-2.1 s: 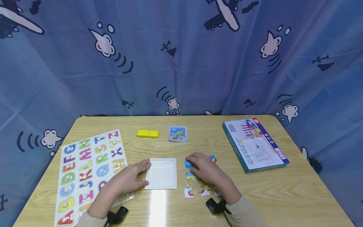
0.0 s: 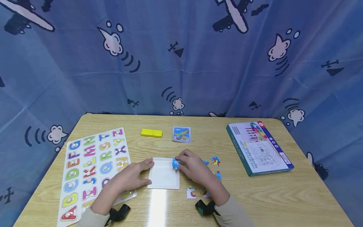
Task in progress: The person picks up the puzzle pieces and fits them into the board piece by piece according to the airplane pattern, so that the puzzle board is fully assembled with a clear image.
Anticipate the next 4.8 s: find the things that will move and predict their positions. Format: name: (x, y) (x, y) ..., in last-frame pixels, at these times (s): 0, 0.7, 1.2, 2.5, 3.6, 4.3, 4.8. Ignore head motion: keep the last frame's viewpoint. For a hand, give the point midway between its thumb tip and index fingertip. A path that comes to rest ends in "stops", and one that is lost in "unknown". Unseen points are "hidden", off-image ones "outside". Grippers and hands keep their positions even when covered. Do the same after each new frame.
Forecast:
blue sky corner puzzle piece: (175, 164) (157, 166) stops
right hand: (182, 162) (164, 163) (163, 163) (172, 160) (208, 162) stops

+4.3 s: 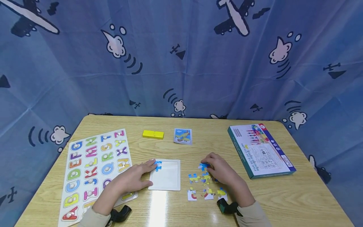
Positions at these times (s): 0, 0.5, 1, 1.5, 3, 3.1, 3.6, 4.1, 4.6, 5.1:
blue sky edge puzzle piece: (204, 166) (202, 165) (196, 165) (183, 165) (165, 165) stops
right hand: (210, 164) (207, 164) (201, 163) (188, 164) (171, 164) (171, 164) (172, 165) (172, 164) (190, 158) (216, 157)

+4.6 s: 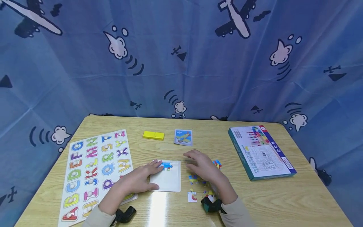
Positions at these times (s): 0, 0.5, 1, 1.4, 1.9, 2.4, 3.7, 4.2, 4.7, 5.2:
red airplane tail puzzle piece: (218, 164) (218, 164) (217, 164) (218, 165) (214, 161) (202, 163) (173, 167) (172, 168) (174, 168) (175, 166)
right hand: (191, 159) (216, 159) (222, 162) (222, 163) (218, 160) (206, 163) (178, 166) (178, 168) (178, 168) (189, 164)

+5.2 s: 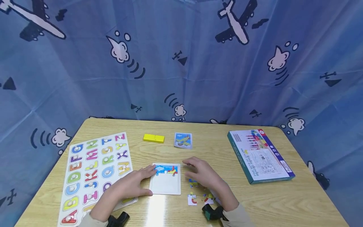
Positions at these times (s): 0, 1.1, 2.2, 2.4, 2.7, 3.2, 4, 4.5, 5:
blue and yellow airplane nose puzzle piece: (192, 181) (187, 179) (157, 177) stops
right hand: (189, 167) (192, 178) (163, 176) (164, 177) (165, 177) (166, 178) (200, 176) (211, 182) (210, 182)

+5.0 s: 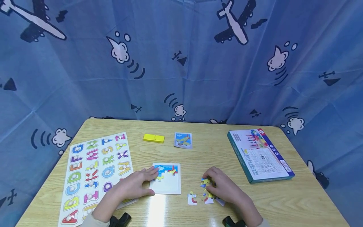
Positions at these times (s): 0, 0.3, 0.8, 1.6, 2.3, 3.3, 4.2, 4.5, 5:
yellow airplane body puzzle piece: (205, 183) (201, 181) (185, 180) (164, 178) stops
blue and yellow edge puzzle piece: (218, 182) (218, 182) (218, 182) (218, 182) (218, 182) hidden (217, 182) (215, 182) (195, 181)
right hand: (210, 182) (206, 179) (190, 177) (171, 176) (171, 177) (208, 173) (219, 182) (216, 181) (197, 181)

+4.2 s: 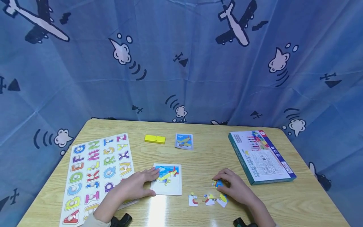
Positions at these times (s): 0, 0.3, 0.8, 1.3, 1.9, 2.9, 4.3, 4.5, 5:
blue and yellow edge puzzle piece: (218, 183) (216, 183) (195, 182) (178, 180) (174, 178) stops
right hand: (220, 183) (217, 182) (198, 182) (181, 180) (177, 179) (178, 177) (196, 198) stops

